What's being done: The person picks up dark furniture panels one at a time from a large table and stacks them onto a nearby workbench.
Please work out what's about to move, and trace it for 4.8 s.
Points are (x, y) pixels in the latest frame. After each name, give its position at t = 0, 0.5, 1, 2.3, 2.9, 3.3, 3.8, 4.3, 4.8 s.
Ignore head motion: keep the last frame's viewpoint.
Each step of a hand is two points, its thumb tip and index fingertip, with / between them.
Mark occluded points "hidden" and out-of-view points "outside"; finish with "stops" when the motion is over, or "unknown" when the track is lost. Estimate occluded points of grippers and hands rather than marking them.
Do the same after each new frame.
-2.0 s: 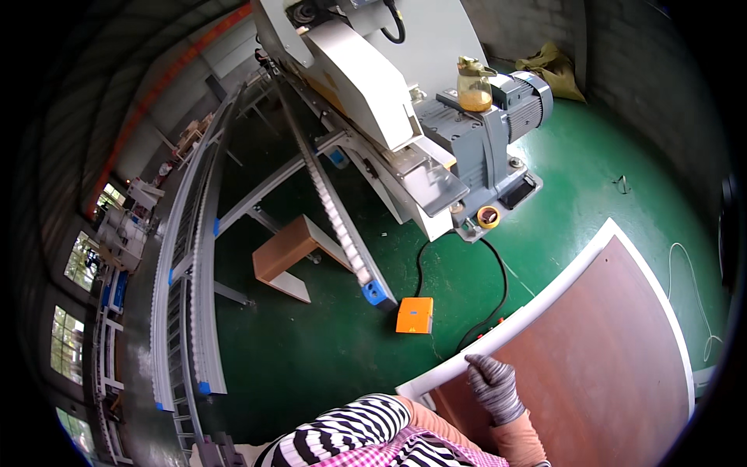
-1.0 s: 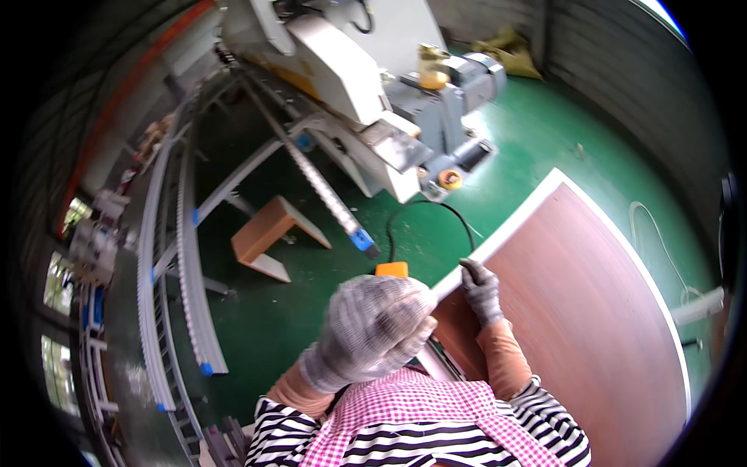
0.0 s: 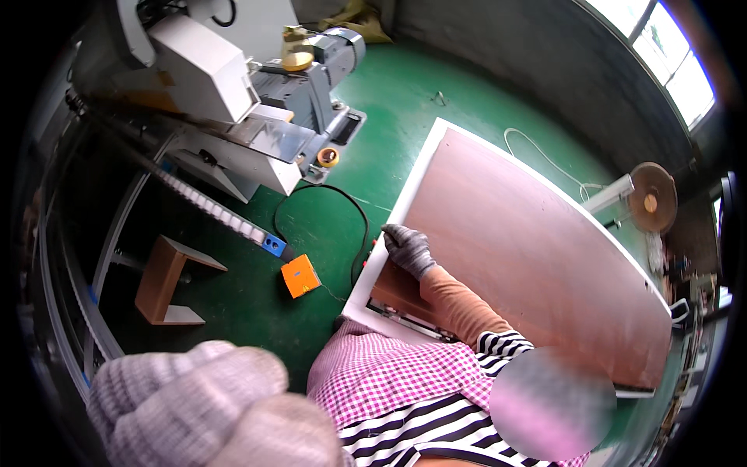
large brown wooden board: (537, 257) (537, 257) (537, 257) (537, 257) (537, 257) (537, 257) (535, 238) (495, 218) (458, 198)
left hand: (446, 374)/(425, 371) (463, 395)/(464, 395) (460, 383)/(477, 378) (337, 363)/(330, 369) (324, 348)/(322, 343) (386, 290)/(371, 275) (396, 289)/(386, 287) (340, 245)/(340, 247) (272, 184)/(273, 183)
right hand: (387, 236)/(385, 228) (390, 232)/(386, 225) (391, 232)/(387, 225) (358, 209)/(365, 181) (366, 215)/(366, 208) (441, 283)/(443, 272) (464, 327)/(444, 332) (411, 288)/(390, 297) (366, 248)/(356, 256)

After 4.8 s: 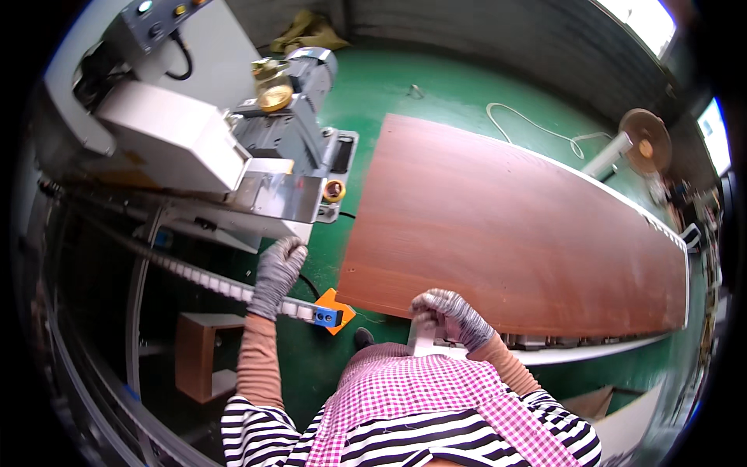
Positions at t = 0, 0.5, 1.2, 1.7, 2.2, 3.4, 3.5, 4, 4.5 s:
left hand: (302, 249)/(302, 246) (391, 378)/(389, 376) (384, 388)/(375, 383) (386, 385)/(376, 382) (379, 388)/(371, 388) stops
right hand: (426, 296)/(416, 304) (377, 237)/(376, 217) (362, 235)/(366, 214) (363, 235)/(367, 212) (365, 234)/(366, 215) (361, 235)/(366, 212) (362, 235)/(367, 212) (330, 233)/(337, 184) (309, 215)/(304, 162)

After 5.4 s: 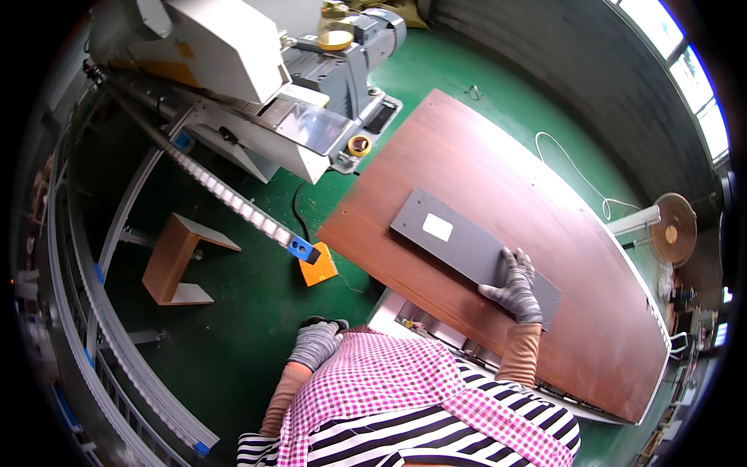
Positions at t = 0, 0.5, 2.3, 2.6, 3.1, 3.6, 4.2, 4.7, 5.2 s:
long dark grey panel: (476, 255) (502, 278) (513, 296) (507, 301) (505, 301) (521, 305) (521, 325) (513, 452) outside
short dark grey panel: hidden hidden hidden hidden (265, 115) (286, 130) (374, 163) (494, 234) (517, 294)
left hand: (341, 334)/(336, 328) (340, 336)/(332, 333) (305, 274)/(307, 262) (256, 191)/(264, 189) (275, 118)/(264, 140) (290, 134)/(297, 140) (397, 195)/(401, 189) (465, 248)/(470, 238) (495, 295)/(490, 292)
right hand: (481, 292)/(508, 250) (433, 263)/(455, 219) (442, 276)/(458, 233) (431, 293)/(445, 252) (433, 305)/(453, 286) (445, 317)/(485, 315) (455, 329)/(457, 331) (445, 447)/(452, 436) outside

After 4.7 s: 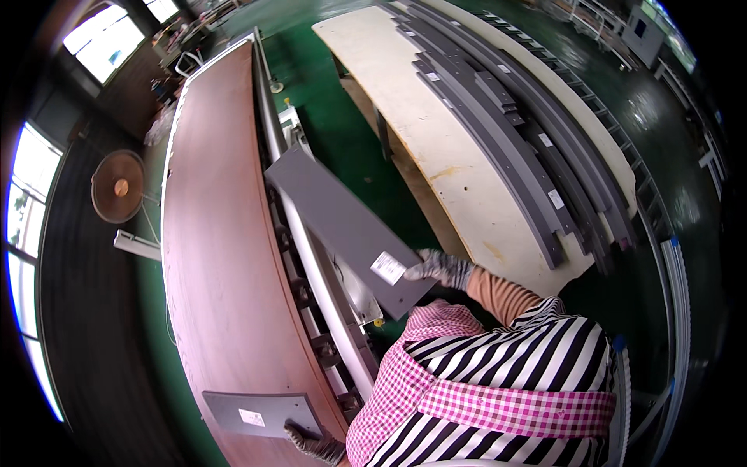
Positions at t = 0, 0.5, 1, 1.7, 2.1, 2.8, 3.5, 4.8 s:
long dark grey panel: (344, 228) (489, 209) (482, 186) hidden hidden hidden hidden hidden
short dark grey panel: (261, 416) (267, 359) (279, 373) (294, 430) (293, 417) (289, 402) (294, 406) hidden
short dark grey panel: hidden hidden hidden hidden hidden outside outside (289, 412)
left hand: (289, 426)/(281, 421) (284, 381)/(288, 371) (298, 383)/(291, 379) (323, 400)/(318, 398) outside outside outside (323, 438)/(293, 451)
right hand: (409, 277)/(397, 268) (516, 254)/(511, 248) (447, 218)/(444, 210) (317, 411)/(280, 402) (316, 404)/(277, 409) (296, 412)/(270, 405) (299, 416)/(275, 412) (309, 374)/(261, 374)

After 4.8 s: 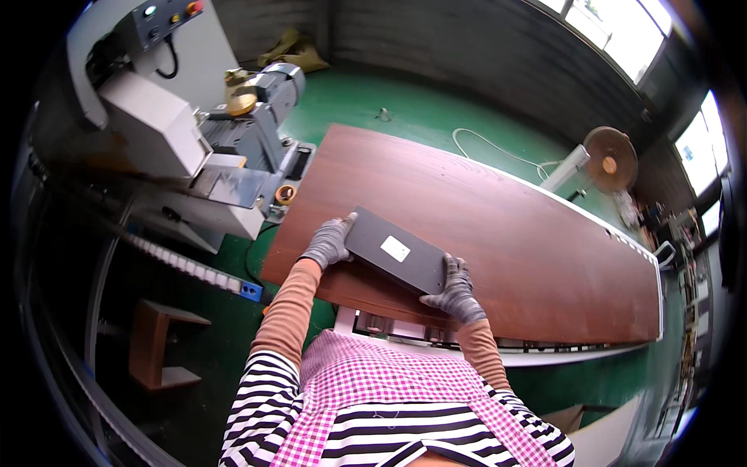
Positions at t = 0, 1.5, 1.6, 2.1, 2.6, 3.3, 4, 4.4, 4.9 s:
short dark grey panel: (397, 251) (406, 252) (407, 252) (414, 253) (412, 259) (409, 257) (409, 262) (406, 260) (439, 268)
short dark grey panel: hidden hidden hidden hidden hidden hidden (215, 187) (238, 199) (358, 229)
left hand: (348, 256)/(352, 215) (369, 263)/(366, 226) (370, 264)/(367, 226) (345, 249)/(336, 224) (225, 233)/(219, 229) (188, 206)/(186, 209) (217, 186)/(209, 203) (246, 212)/(248, 210) (360, 272)/(359, 252)
right hand: (423, 302)/(448, 255) (433, 304)/(440, 249) (434, 304)/(441, 248) (437, 307)/(445, 251) (416, 272)/(435, 235) (402, 261)/(419, 237) (401, 262)/(419, 239) (402, 259)/(419, 239) (402, 271)/(398, 266)

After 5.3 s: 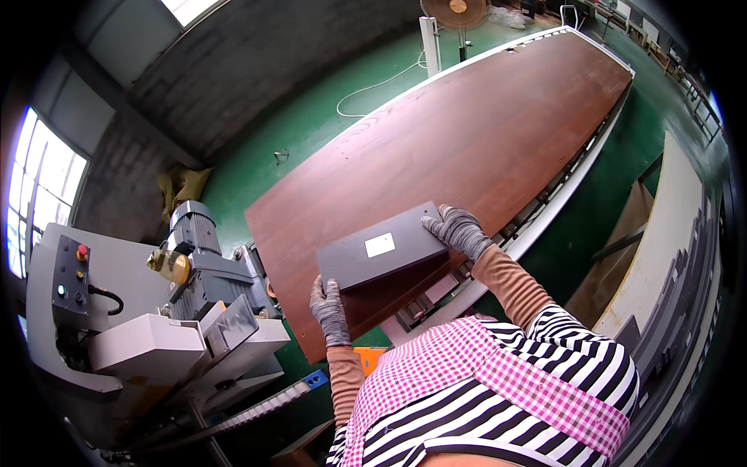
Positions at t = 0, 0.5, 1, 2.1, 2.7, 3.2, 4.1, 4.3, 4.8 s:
short dark grey panel: (382, 246) (389, 249) (390, 246) (404, 230) (404, 233) (381, 247) hidden hidden hidden
short dark grey panel: hidden hidden hidden hidden (227, 333) (260, 332) (382, 245) (385, 244) (389, 243)
left hand: (329, 283)/(317, 275) (353, 288)/(325, 268) (339, 287)/(328, 273) (277, 313)/(269, 314) (236, 335)/(243, 350) (291, 343)/(282, 339) (333, 280)/(314, 269) (345, 290)/(316, 267) (339, 287)/(330, 265)
right hand: (425, 221)/(442, 216) (435, 258)/(442, 212) (442, 260)/(449, 225) (471, 246)/(463, 227) (470, 246)/(463, 226) (465, 257)/(462, 253) (437, 221)/(444, 214) (443, 230)/(455, 213) (441, 257)/(447, 206)

